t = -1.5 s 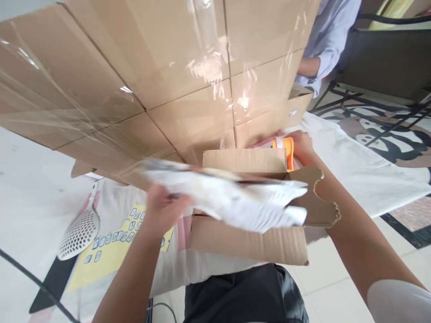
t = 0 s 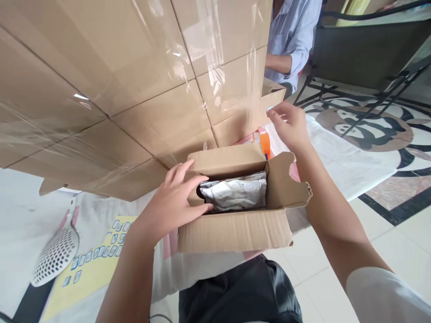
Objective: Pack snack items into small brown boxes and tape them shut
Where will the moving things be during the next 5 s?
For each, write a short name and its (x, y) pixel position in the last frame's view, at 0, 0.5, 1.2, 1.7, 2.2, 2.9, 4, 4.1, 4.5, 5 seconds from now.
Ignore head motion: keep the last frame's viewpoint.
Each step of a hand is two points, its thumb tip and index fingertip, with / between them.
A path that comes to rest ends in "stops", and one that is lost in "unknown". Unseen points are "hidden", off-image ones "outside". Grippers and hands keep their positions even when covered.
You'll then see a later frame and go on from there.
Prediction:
small brown cardboard box: (236, 202) (229, 200) (226, 200) (220, 201) (222, 205) (224, 207) (213, 199) (215, 198) (215, 199) (190, 189)
left hand: (209, 203)/(208, 184) (190, 198)/(188, 183) (183, 195)/(189, 178) (183, 190)/(159, 163) (185, 192)/(158, 164) (185, 193)/(188, 189) (158, 193)/(180, 187) (168, 194)/(180, 182) (178, 204)/(181, 193) (161, 190)/(162, 175)
right hand: (269, 113)/(267, 116) (266, 133)/(258, 138) (263, 186)/(259, 152) (259, 186)/(256, 151) (261, 186)/(256, 151) (262, 183)/(255, 167) (251, 193)/(250, 174) (253, 194)/(249, 168) (251, 191)/(237, 161) (217, 174)/(205, 153)

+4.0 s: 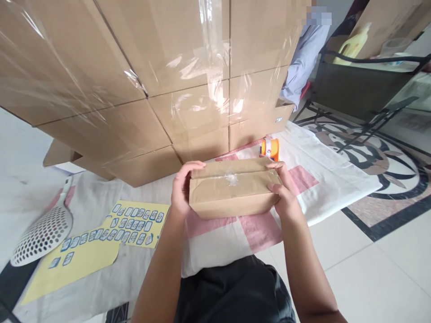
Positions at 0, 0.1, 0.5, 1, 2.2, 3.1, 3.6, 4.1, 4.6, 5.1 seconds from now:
small brown cardboard box: (232, 188) (233, 187) (232, 189) (208, 178) (206, 181) (210, 180) stops
orange and blue tape dispenser: (269, 148) (269, 148) (269, 148) (269, 148) (269, 148) (274, 152) (276, 155) (276, 157) (278, 157) (286, 151)
left hand: (185, 174)/(203, 172) (192, 177)/(203, 167) (196, 188)/(202, 178) (180, 174)/(182, 161) (178, 171)/(175, 162) (283, 165)/(275, 164) (277, 165)/(276, 167) (281, 175)/(268, 174) (280, 180)/(280, 182) (281, 187)/(284, 190)
right hand: (267, 186)/(267, 169) (269, 187)/(266, 164) (267, 184)/(256, 157) (236, 166)/(226, 146) (285, 140)/(282, 139) (282, 135)/(283, 153) (281, 134)/(286, 150) (283, 134)/(288, 150) (287, 135)/(285, 148) (306, 131)/(297, 144)

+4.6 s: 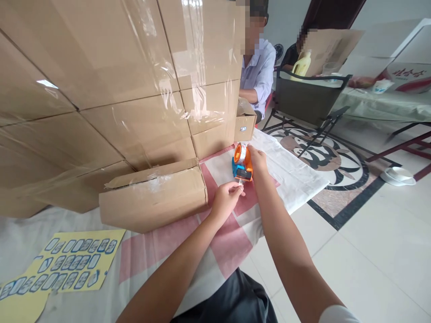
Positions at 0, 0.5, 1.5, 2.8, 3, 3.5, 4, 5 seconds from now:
small brown cardboard box: (154, 196) (154, 196) (163, 197) (152, 186) (156, 187) (160, 190) (161, 193) (330, 174)
orange and blue tape dispenser: (242, 163) (250, 156) (238, 161) stops
left hand: (243, 186)/(243, 188) (244, 193)/(247, 196) (153, 198)/(137, 171) (119, 212)/(127, 211) (152, 203)/(154, 195) (154, 204)/(160, 195) (155, 206)/(161, 196) (162, 269)/(161, 255)
right hand: (247, 142)/(247, 154) (262, 137)/(257, 150) (238, 143)/(238, 147) (138, 175)/(155, 175) (147, 173)/(158, 172) (152, 177)/(149, 165) (149, 186)/(153, 161) (345, 210)/(388, 185)

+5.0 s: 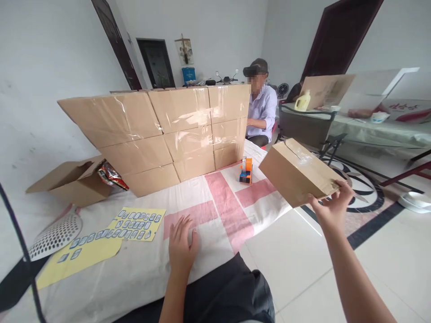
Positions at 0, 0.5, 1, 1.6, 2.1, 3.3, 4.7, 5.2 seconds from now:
small brown cardboard box: (298, 172) (252, 140) hidden hidden hidden hidden hidden hidden
small brown cardboard box: (75, 184) (75, 184) (75, 184) (78, 177) outside (198, 193) (196, 184) (190, 182)
red and clear snack bag: (112, 176) (112, 176) (112, 176) (112, 176) (112, 176) hidden (205, 182) (195, 183)
left hand: (192, 231)/(193, 221) (193, 229)/(195, 221) (143, 217)/(147, 216) (103, 174)/(96, 169) (51, 170)/(53, 164) (185, 202)/(188, 201) (187, 204)/(196, 198) (185, 204)/(191, 198)
right hand: (309, 194)/(334, 179) (259, 159)/(271, 149) (260, 169)/(262, 167) stops

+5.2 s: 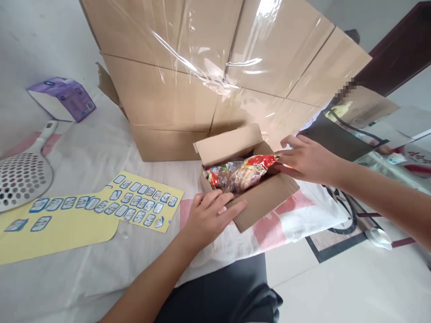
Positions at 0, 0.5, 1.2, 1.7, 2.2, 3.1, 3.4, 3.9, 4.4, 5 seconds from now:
orange and blue tape dispenser: (288, 168) (288, 168) (288, 168) (288, 168) (288, 168) (288, 168) (288, 168) (288, 168) (292, 174) (298, 184)
small brown cardboard box: (244, 177) (248, 182) (243, 167) (255, 166) (259, 180) (246, 177) (245, 178) (232, 177) (233, 177) (221, 180)
red and clear snack bag: (241, 173) (241, 173) (255, 163) (252, 171) (252, 171) hidden hidden hidden hidden hidden
left hand: (232, 206)/(244, 201) (224, 208)/(239, 205) (233, 189)/(244, 177) (235, 185)/(216, 145) (225, 177)/(211, 146) (251, 193)/(247, 170) (251, 192)/(248, 171) (242, 191)/(244, 170) (244, 190)/(243, 173) (315, 197)/(337, 161)
right hand: (275, 166)/(277, 168) (275, 181)/(271, 175) (268, 139)/(262, 124) unknown

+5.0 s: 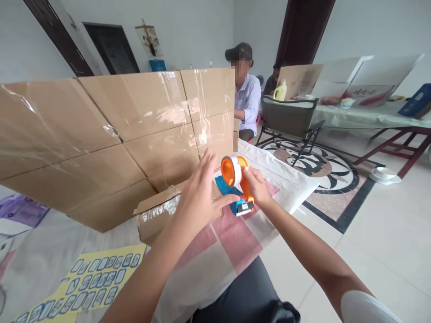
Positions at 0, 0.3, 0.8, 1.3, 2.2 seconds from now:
orange and blue tape dispenser: (236, 184) (241, 195) (238, 174) (237, 171) (244, 173)
left hand: (232, 196)/(222, 162) (247, 190)/(247, 162) (235, 180)/(231, 176) (237, 184)/(239, 189) (255, 192)/(254, 193)
right hand: (243, 167)/(236, 179) (243, 177)/(243, 194) (248, 161)/(245, 177) (250, 160)/(244, 175) (254, 156)/(245, 168)

